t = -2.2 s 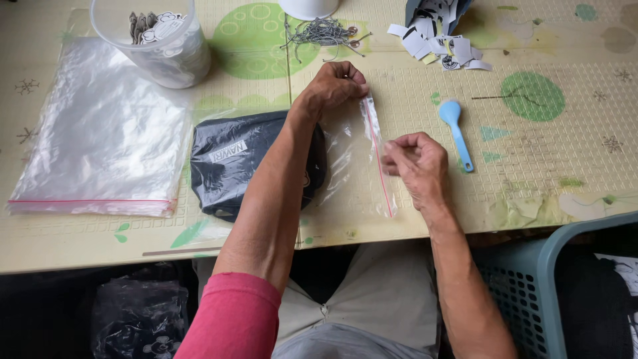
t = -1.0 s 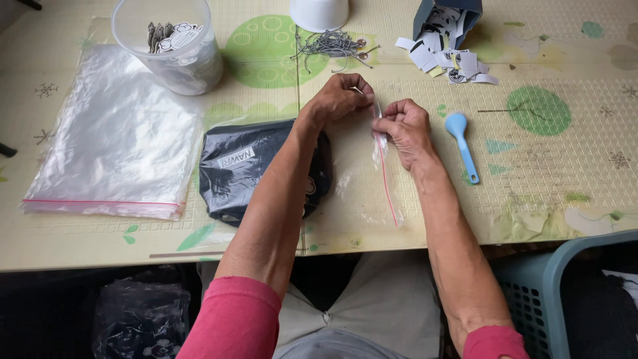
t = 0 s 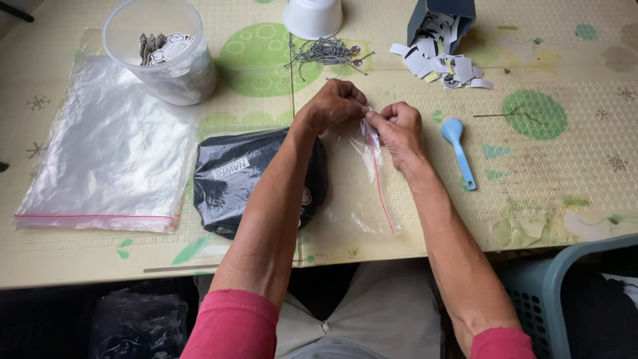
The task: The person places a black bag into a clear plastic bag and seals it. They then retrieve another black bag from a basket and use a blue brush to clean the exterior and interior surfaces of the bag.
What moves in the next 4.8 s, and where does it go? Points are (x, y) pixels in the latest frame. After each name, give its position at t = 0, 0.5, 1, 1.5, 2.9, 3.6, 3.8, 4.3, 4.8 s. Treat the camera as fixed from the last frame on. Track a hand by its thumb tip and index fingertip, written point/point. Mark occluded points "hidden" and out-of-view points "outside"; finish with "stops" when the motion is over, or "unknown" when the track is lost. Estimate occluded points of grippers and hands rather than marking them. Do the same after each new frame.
right hand: (369, 115)/(379, 116) (368, 121)/(377, 121) (375, 130)/(385, 127) (375, 138)/(388, 132) (383, 155)/(397, 160) (381, 159)/(398, 162) (380, 158)/(395, 159) (381, 156)/(397, 162) (375, 171)/(395, 170)

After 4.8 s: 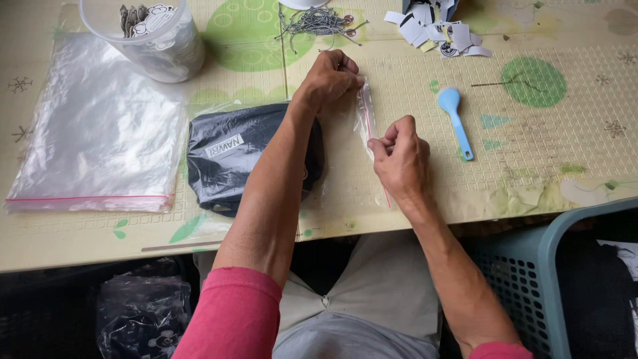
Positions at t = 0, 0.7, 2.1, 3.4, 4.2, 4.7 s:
right hand: (372, 142)/(391, 139) (382, 146)/(392, 139) (376, 156)/(396, 157) (382, 172)/(402, 175) (388, 177)/(401, 184) (399, 179)/(412, 188)

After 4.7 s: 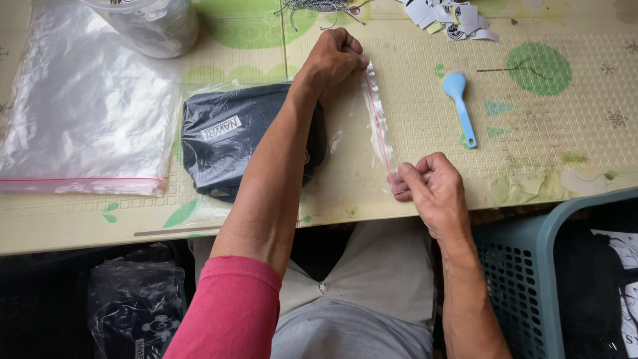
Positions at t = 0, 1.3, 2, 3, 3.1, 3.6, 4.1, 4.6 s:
right hand: (402, 165)/(415, 174) (414, 175)/(422, 179) (368, 71)/(379, 69) (385, 140)/(401, 141) (388, 149)/(403, 149) (394, 184)/(409, 189) (396, 188)/(406, 195) (398, 191)/(403, 182)

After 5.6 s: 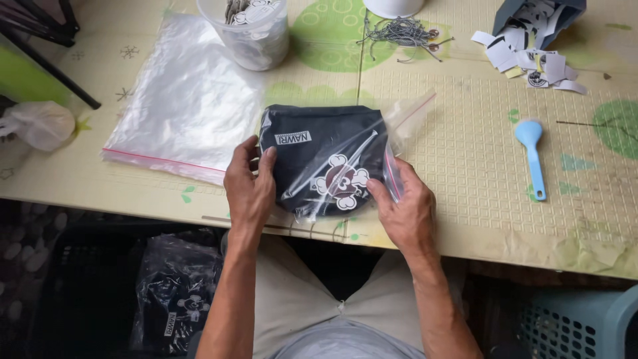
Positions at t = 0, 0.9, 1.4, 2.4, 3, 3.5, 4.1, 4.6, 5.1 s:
clear zip bag containing a black pouch: (325, 162) (479, 254) (460, 182) (306, 284) stops
left hand: (270, 148)/(253, 138) (372, 221)/(376, 193) (385, 166)/(377, 148) (420, 308)/(422, 295) outside outside outside outside (536, 233)/(524, 210)
right hand: (371, 179)/(386, 159) (482, 297)/(488, 280) (491, 195)/(487, 189) (454, 298)/(450, 279) outside outside outside outside (626, 302)/outside

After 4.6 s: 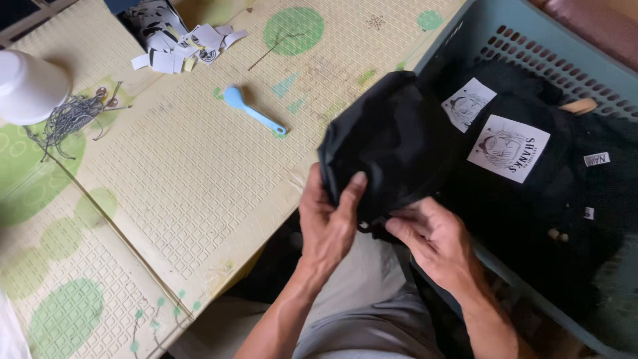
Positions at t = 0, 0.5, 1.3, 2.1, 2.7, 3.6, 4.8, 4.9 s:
black pouch with shoulder strap: (391, 148) (247, 203) (131, 232) (106, 231) (65, 259) (72, 252) (94, 239) (91, 238)
small blue brush: (251, 110) (251, 110) (249, 107) (261, 189) (160, 170) (148, 171) (147, 158) (147, 159)
left hand: (358, 178)/(348, 177) (226, 211)/(213, 199) (101, 240)/(66, 222) (77, 233)/(54, 210) (125, 247)/(16, 231) outside/(107, 337) outside outside
right hand: (391, 223)/(391, 205) (333, 178)/(339, 150) (254, 139)/(247, 113) (262, 205)/(268, 205) (137, 196)/(143, 194) (143, 205)/(139, 179) (142, 206)/(152, 176) (144, 204)/(153, 175)

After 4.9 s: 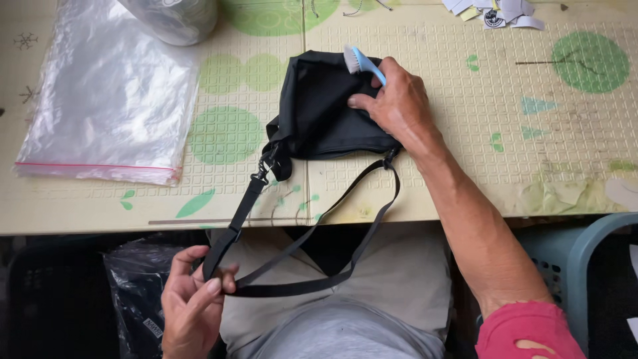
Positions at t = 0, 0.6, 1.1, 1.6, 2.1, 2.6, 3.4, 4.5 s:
black pouch with shoulder strap: (341, 106) (334, 100) (337, 91) (332, 87) (338, 90) (340, 89) (340, 89) (335, 91)
small blue brush: (367, 65) (361, 66) (360, 56) (347, 51) (317, 99) (346, 57) (406, 81) (348, 101)
left hand: (215, 284)/(205, 251) (268, 294)/(264, 270) (293, 218)/(285, 196) (308, 97)/(291, 41) (304, 113)/(288, 42) (304, 109)/(287, 40) (306, 111)/(293, 46) (266, 49)/(293, 43)
right hand: (349, 103)/(377, 86) (346, 95)/(375, 75) (348, 83)/(369, 67) (339, 69)/(349, 46) (333, 90)/(318, 90) (357, 69)/(350, 59) (417, 88)/(410, 83) (369, 103)/(352, 101)

